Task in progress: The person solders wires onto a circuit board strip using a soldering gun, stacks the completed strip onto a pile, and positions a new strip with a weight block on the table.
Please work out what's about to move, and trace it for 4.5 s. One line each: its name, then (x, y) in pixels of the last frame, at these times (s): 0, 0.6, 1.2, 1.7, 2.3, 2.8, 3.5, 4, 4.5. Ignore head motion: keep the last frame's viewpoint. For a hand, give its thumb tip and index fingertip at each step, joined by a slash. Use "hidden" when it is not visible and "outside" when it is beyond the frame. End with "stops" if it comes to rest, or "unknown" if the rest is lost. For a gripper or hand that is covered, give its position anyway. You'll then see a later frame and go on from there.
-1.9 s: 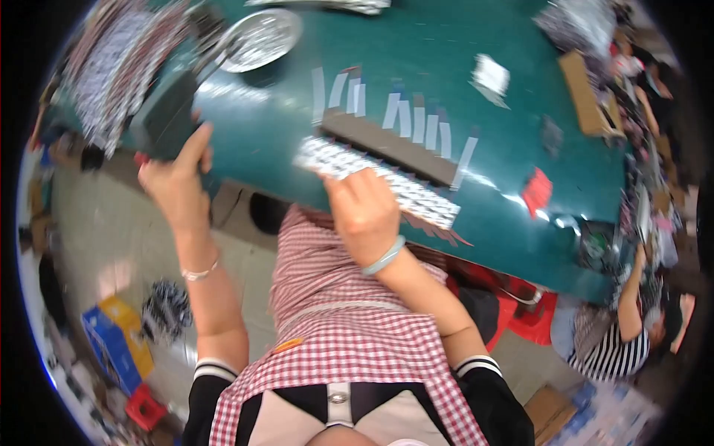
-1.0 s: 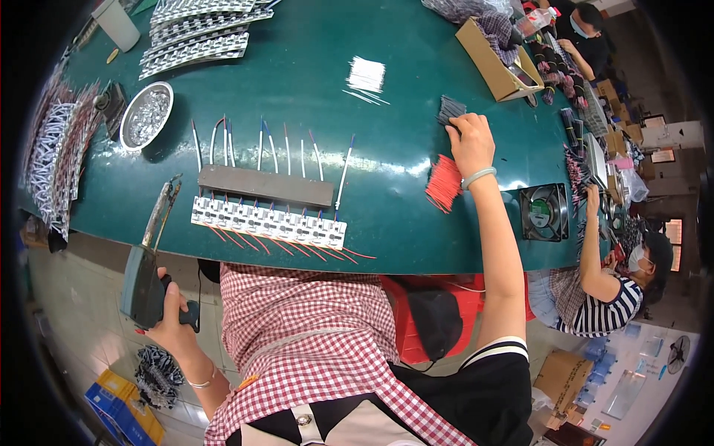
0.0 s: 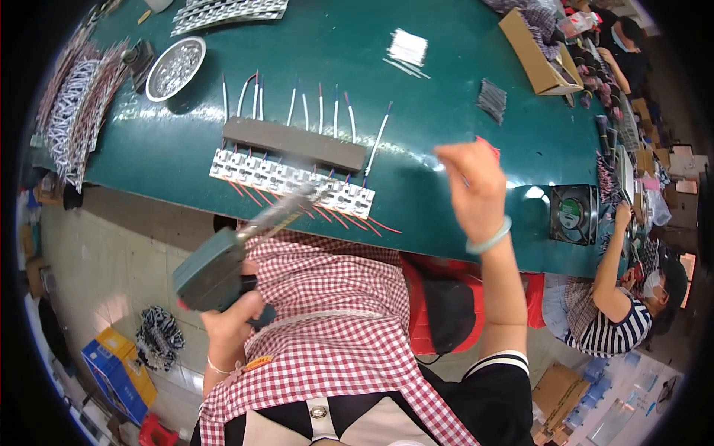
dark green soldering gun: (220, 263) (290, 287) (295, 286) (281, 294) (296, 287) (274, 293) (297, 288) (229, 263) (231, 263)
small bunch of short black wires: (447, 143) (371, 221) (369, 221) (368, 221) (369, 220) (367, 220) (368, 220) (368, 220) (389, 238)
left hand: (255, 297)/(235, 258) (297, 303)/(289, 287) (295, 299)/(288, 289) (284, 302)/(283, 288) (289, 300)/(283, 289) (283, 301)/(275, 283) (294, 296)/(288, 286) (260, 306)/(252, 272) (253, 301)/(245, 260)
right hand: (446, 161)/(443, 154) (385, 230)/(382, 221) stops

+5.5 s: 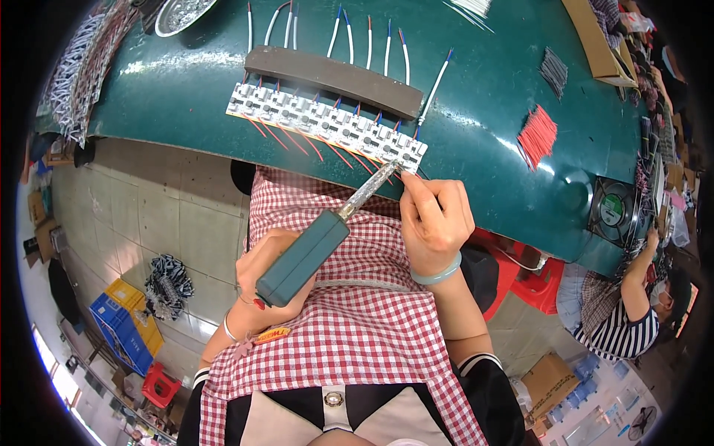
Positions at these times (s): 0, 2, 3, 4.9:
dark green soldering gun: (312, 249) (296, 245) (272, 246) (259, 249)
small bunch of short black wires: (400, 173) (384, 165) (405, 187) (380, 171)
left hand: (312, 262)/(307, 245) (300, 258)/(294, 242) (285, 262)/(278, 242) (277, 262)/(269, 244)
right hand: (410, 190)/(409, 173) (396, 176)/(391, 166) (412, 199)/(411, 188) (391, 184)/(387, 173)

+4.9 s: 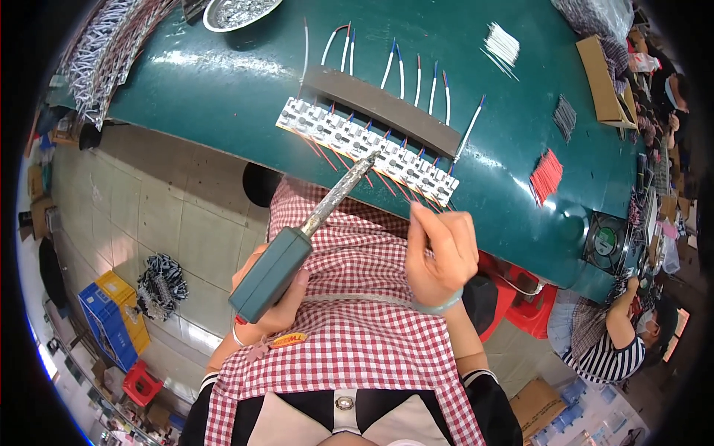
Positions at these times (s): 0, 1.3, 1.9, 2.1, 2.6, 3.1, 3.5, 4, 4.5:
dark green soldering gun: (282, 262) (292, 266) (290, 256) (294, 250) (302, 249) (293, 257) (301, 254) (344, 265) (345, 261)
small bunch of short black wires: (411, 202) (391, 180) (383, 178) (383, 171) (382, 170) (382, 169) hidden hidden hidden
left hand: (298, 277)/(293, 259) (303, 277)/(299, 264) (299, 272)/(297, 255) (300, 269)/(298, 251) (302, 267)/(301, 251) (302, 269)/(300, 255) (305, 270)/(303, 253) (344, 275)/(347, 254) (345, 274)/(347, 254)
right hand: (418, 214)/(419, 205) (397, 191)/(399, 179) (390, 185)/(394, 180) (389, 177)/(391, 174) (389, 177)/(389, 174) (390, 174)/(393, 172) (453, 221)/(461, 220) (459, 206)/(465, 207) (451, 207)/(455, 206)

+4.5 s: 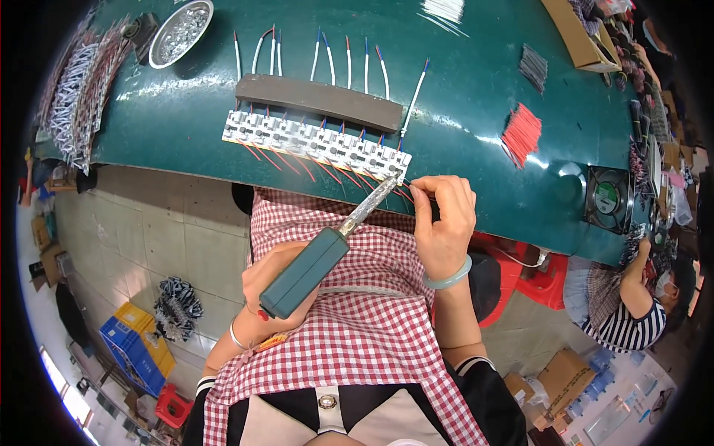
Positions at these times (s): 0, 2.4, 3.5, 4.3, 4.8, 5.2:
dark green soldering gun: (314, 262) (47, 246) (200, 244) (239, 253) (244, 250) (231, 259)
small bunch of short black wires: hidden (532, 77) (319, 171) (308, 167) stops
left hand: (316, 274)/(313, 255) (50, 221)/(43, 203) (231, 269)/(206, 239) (245, 273)/(235, 255) (243, 271)/(233, 257) (239, 273)/(229, 259)
right hand: (417, 188)/(419, 187) (530, 85)/(533, 85) (337, 176)/(329, 171) (324, 176)/(312, 166) stops

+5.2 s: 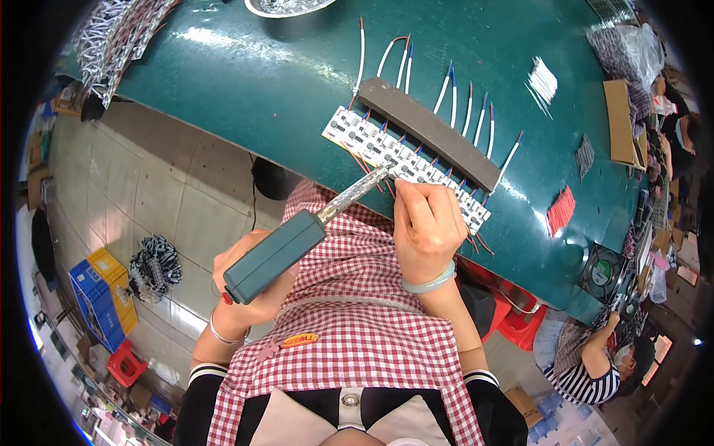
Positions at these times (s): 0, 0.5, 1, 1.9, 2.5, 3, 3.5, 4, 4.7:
dark green soldering gun: (287, 248) (275, 240) (283, 238) (291, 234) (268, 234) (262, 232) (278, 228) (266, 236) (250, 228)
small bunch of short black wires: (394, 180) (399, 191) (384, 175) (383, 175) (398, 190) (367, 160) (367, 158) (365, 158) (388, 195)
left hand: (290, 263)/(287, 248) (283, 259)/(277, 240) (285, 256)/(280, 238) (281, 251)/(278, 239) (274, 250)/(270, 233) (267, 249)/(262, 232) (270, 248)/(266, 229) (264, 249)/(262, 234) (260, 248)/(251, 228)
right hand: (403, 192)/(402, 183) (405, 202)/(410, 200) (390, 183)/(391, 183) (391, 185)/(390, 181) (408, 199)/(407, 198) (378, 169)/(376, 163) (377, 168)/(375, 161) (375, 168)/(375, 159) (398, 203)/(396, 195)

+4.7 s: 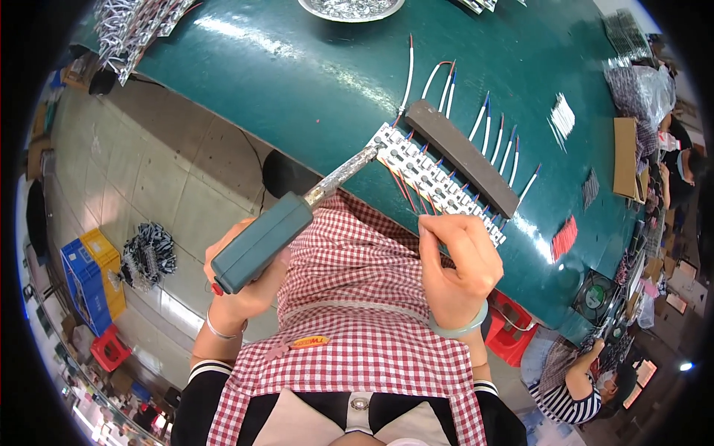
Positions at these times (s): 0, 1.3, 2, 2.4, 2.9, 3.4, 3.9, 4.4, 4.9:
dark green soldering gun: (274, 233) (272, 236) (258, 214) (300, 227) (344, 234) (352, 233) (379, 253) (376, 262) (374, 262)
small bunch of short black wires: (419, 216) (385, 163) hidden hidden hidden hidden hidden hidden hidden
small bunch of short white wires: (557, 136) (557, 136) (557, 136) (547, 130) (541, 124) (549, 147) (550, 184) hidden hidden
left hand: (282, 254)/(276, 234) (280, 250)/(276, 234) (272, 235)/(264, 206) (314, 248)/(302, 232) (351, 260)/(345, 246) (358, 261)/(354, 245) (378, 275)/(376, 257) (384, 292)/(380, 274) (390, 297)/(382, 269)
right hand: (427, 224)/(429, 217) (392, 172)/(393, 167) (570, 203)/(571, 203) (542, 139)/(548, 137) (539, 131)/(540, 130) (548, 152)/(550, 152) (552, 179)/(549, 178) (539, 185)/(537, 182) (506, 244)/(510, 243)

